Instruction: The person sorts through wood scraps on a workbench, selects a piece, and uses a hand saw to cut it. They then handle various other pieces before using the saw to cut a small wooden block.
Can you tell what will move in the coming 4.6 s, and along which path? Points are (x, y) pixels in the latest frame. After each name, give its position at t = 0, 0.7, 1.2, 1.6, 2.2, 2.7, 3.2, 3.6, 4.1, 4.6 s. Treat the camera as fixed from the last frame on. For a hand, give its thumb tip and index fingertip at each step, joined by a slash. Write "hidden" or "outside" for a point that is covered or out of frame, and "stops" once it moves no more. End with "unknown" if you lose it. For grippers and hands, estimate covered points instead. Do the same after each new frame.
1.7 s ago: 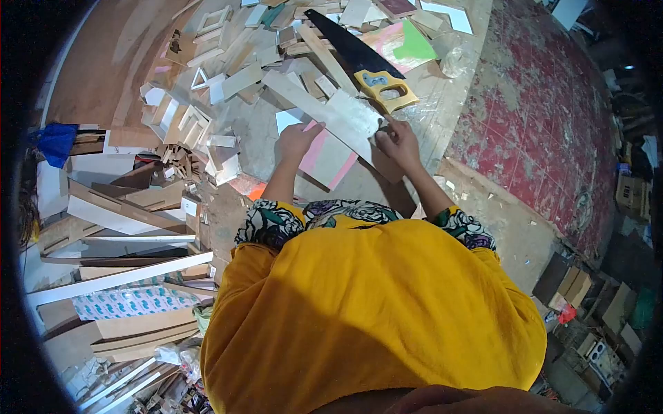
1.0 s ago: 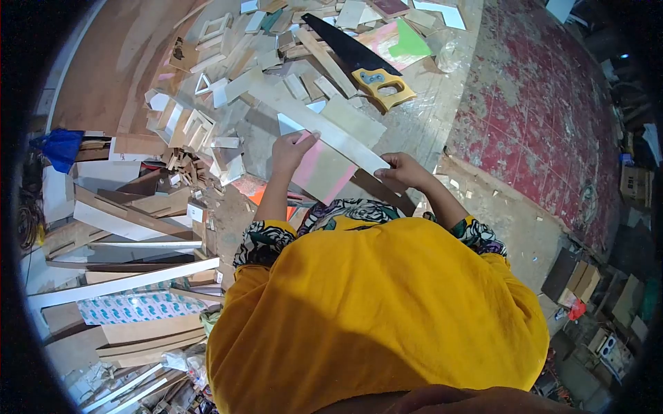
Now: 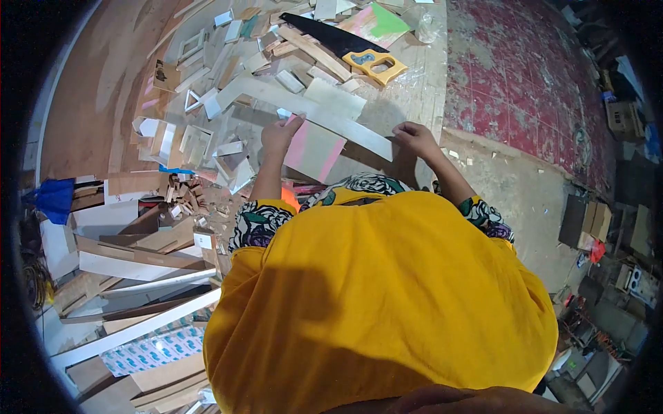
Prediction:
long wide plywood strip: (316, 114) (319, 106) (317, 109) (329, 116) (319, 104) (324, 98) (325, 86) (332, 91) (315, 65) (323, 72)
plywood board with pink paint: (322, 132) (332, 132) (331, 133) (344, 143) (336, 132) (338, 129) (340, 118) (342, 120) (319, 83) (327, 90)
left hand: (303, 117)/(292, 129) (315, 115)/(304, 125) (316, 117)/(305, 126) (329, 128)/(314, 131) (321, 117)/(310, 126) (326, 112)/(313, 121) (328, 100)/(316, 108) (329, 99)/(318, 108) (295, 74)/(297, 82) (301, 75)/(300, 86)
right hand: (397, 132)/(397, 131) (373, 141)/(376, 147) (376, 143)/(378, 147) (378, 151)/(381, 156) (371, 136)/(376, 140) (371, 138)/(378, 142) (373, 127)/(375, 134) (381, 116)/(382, 121) (423, 82)/(427, 81) (429, 94)/(424, 90)

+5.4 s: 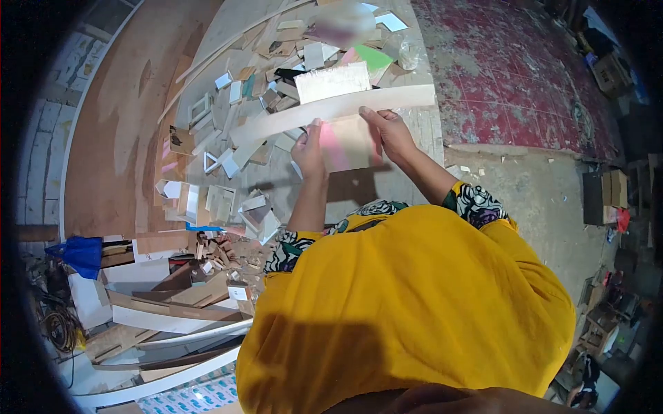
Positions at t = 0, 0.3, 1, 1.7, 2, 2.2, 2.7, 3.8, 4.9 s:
long wide plywood strip: (331, 108) (360, 89) (425, 158) (429, 159) (430, 160) (430, 161) (434, 162) (430, 179) (432, 165)
plywood board with pink paint: (342, 121) (373, 103) (437, 162) (446, 159) (443, 158) (443, 156) (447, 155) (452, 148) (448, 156)
hand saw with yellow handle: (290, 76) (290, 76) (290, 76) (290, 76) (290, 76) (290, 76) (290, 76) (290, 76) (473, 202)
left hand: (316, 122)/(320, 125) (340, 164)/(341, 168) (400, 176)/(402, 157) (419, 173)/(435, 144) (421, 173)/(436, 145) (424, 172)/(436, 144) (428, 176)/(435, 147) (427, 169)/(431, 143) (426, 175)/(433, 138)
right hand: (366, 110)/(359, 110) (389, 76)/(395, 82) (442, 143)/(446, 146) (479, 148)/(481, 149) (459, 177)/(464, 169) (460, 176)/(464, 165) (466, 167)/(469, 154) (405, 117)/(400, 108) (450, 252)/(451, 251)

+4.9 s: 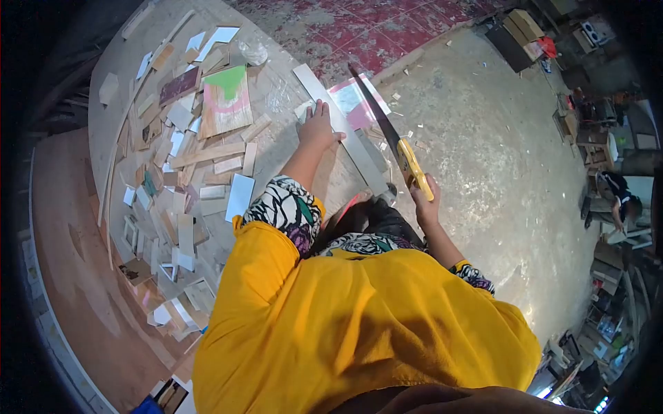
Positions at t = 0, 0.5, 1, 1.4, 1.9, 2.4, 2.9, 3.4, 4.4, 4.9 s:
long wide plywood strip: (341, 125) hidden hidden hidden (339, 128) (340, 126) (338, 126) (341, 128) (305, 97) (269, 111)
plywood board with pink paint: (349, 107) hidden hidden hidden (348, 103) (349, 102) (347, 103) (347, 104) (338, 97) (307, 112)
hand saw with yellow handle: (390, 135) (375, 149) (392, 178) (388, 173) (407, 198) (389, 151) (381, 147) (421, 185) (356, 78) (308, 66)
right hand: (413, 188)/(414, 187) (406, 201)/(408, 198) (420, 230)/(424, 228) (418, 225)/(421, 223) (440, 249)/(443, 249) (422, 199)/(425, 196) (414, 193)/(417, 191) (464, 237)/(465, 234) (374, 103)/(370, 93) (373, 114)/(369, 95)

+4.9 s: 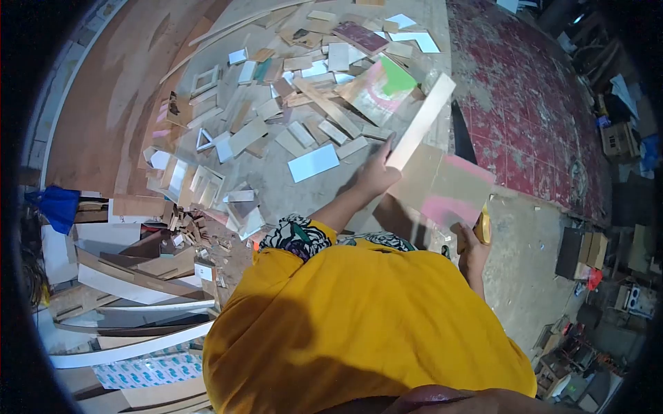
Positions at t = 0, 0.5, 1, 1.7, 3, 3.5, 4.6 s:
long wide plywood strip: (408, 143) (273, 131) (270, 112) (280, 109) (277, 114) (310, 121) (340, 149)
plywood board with pink paint: (439, 186) (330, 105) (294, 41) (301, 77) stops
hand saw with yellow handle: (465, 153) (359, 66) (323, 20) (354, 65) (342, 88) (340, 74) (340, 74)
left hand: (395, 172)/(389, 134) (280, 134)/(279, 128) (278, 124)/(285, 121) (286, 114)/(293, 111) (281, 121)/(290, 117) (316, 133)/(318, 136) (333, 159)/(337, 166)
right hand: (462, 225)/(472, 211) (380, 125)/(386, 112) (323, 45)/(329, 42) (370, 111)/(375, 99) (362, 140)/(357, 128) (321, 106)/(317, 101) (365, 124)/(364, 126)

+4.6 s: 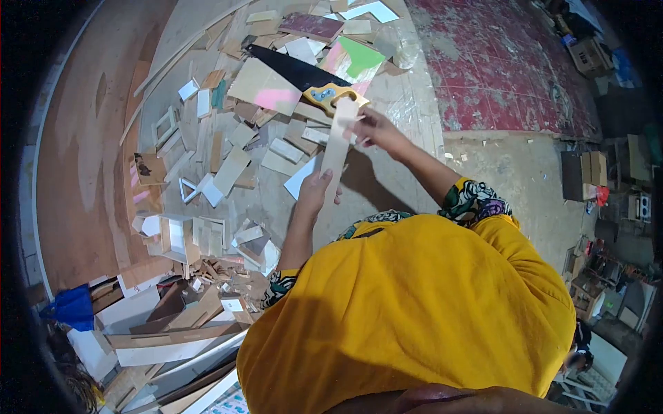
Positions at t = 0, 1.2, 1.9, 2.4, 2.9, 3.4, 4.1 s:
long wide plywood strip: (335, 157) (283, 149) (273, 159) (269, 171) (265, 189) (268, 184) (307, 202)
hand saw with yellow handle: (309, 79) (289, 73) (298, 78) stops
narrow pale wood slat: (300, 107) (300, 107) (308, 121) (322, 140) (306, 124) (327, 136) (361, 167)
left hand: (331, 171)/(337, 175) (281, 144)/(290, 147) (272, 156)/(281, 156) (266, 167)/(275, 166) (262, 182)/(271, 182) (265, 180)/(271, 170) (308, 199)/(311, 193)
right hand: (353, 123)/(352, 125) (334, 89)/(329, 74) (335, 136)/(331, 131) (366, 161)/(354, 159) (353, 122)/(349, 120) (386, 165)/(378, 163) (405, 193)/(394, 178)

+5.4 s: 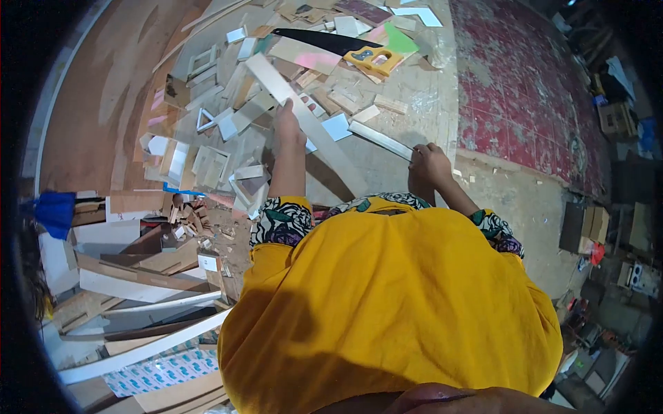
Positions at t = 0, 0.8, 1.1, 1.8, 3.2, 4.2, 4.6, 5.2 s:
long wide plywood strip: (306, 121) (310, 133) (314, 135) (297, 113) (272, 134) (318, 132) (325, 137) (293, 134)
narrow pale wood slat: (385, 143) (389, 113) (360, 86) stops
left hand: (289, 99)/(294, 95) (297, 120)/(298, 116) (305, 127)/(310, 124) (285, 89)/(295, 92) (261, 127)/(268, 122) (325, 147)/(328, 146) (334, 153)/(336, 153) (282, 128)/(284, 124)
right hand: (415, 159)/(416, 151) (405, 130)/(406, 132) (378, 99)/(379, 98) (365, 149)/(362, 144) (324, 181)/(323, 184) (369, 182)/(366, 178) (373, 174)/(372, 172) (366, 140)/(369, 146)

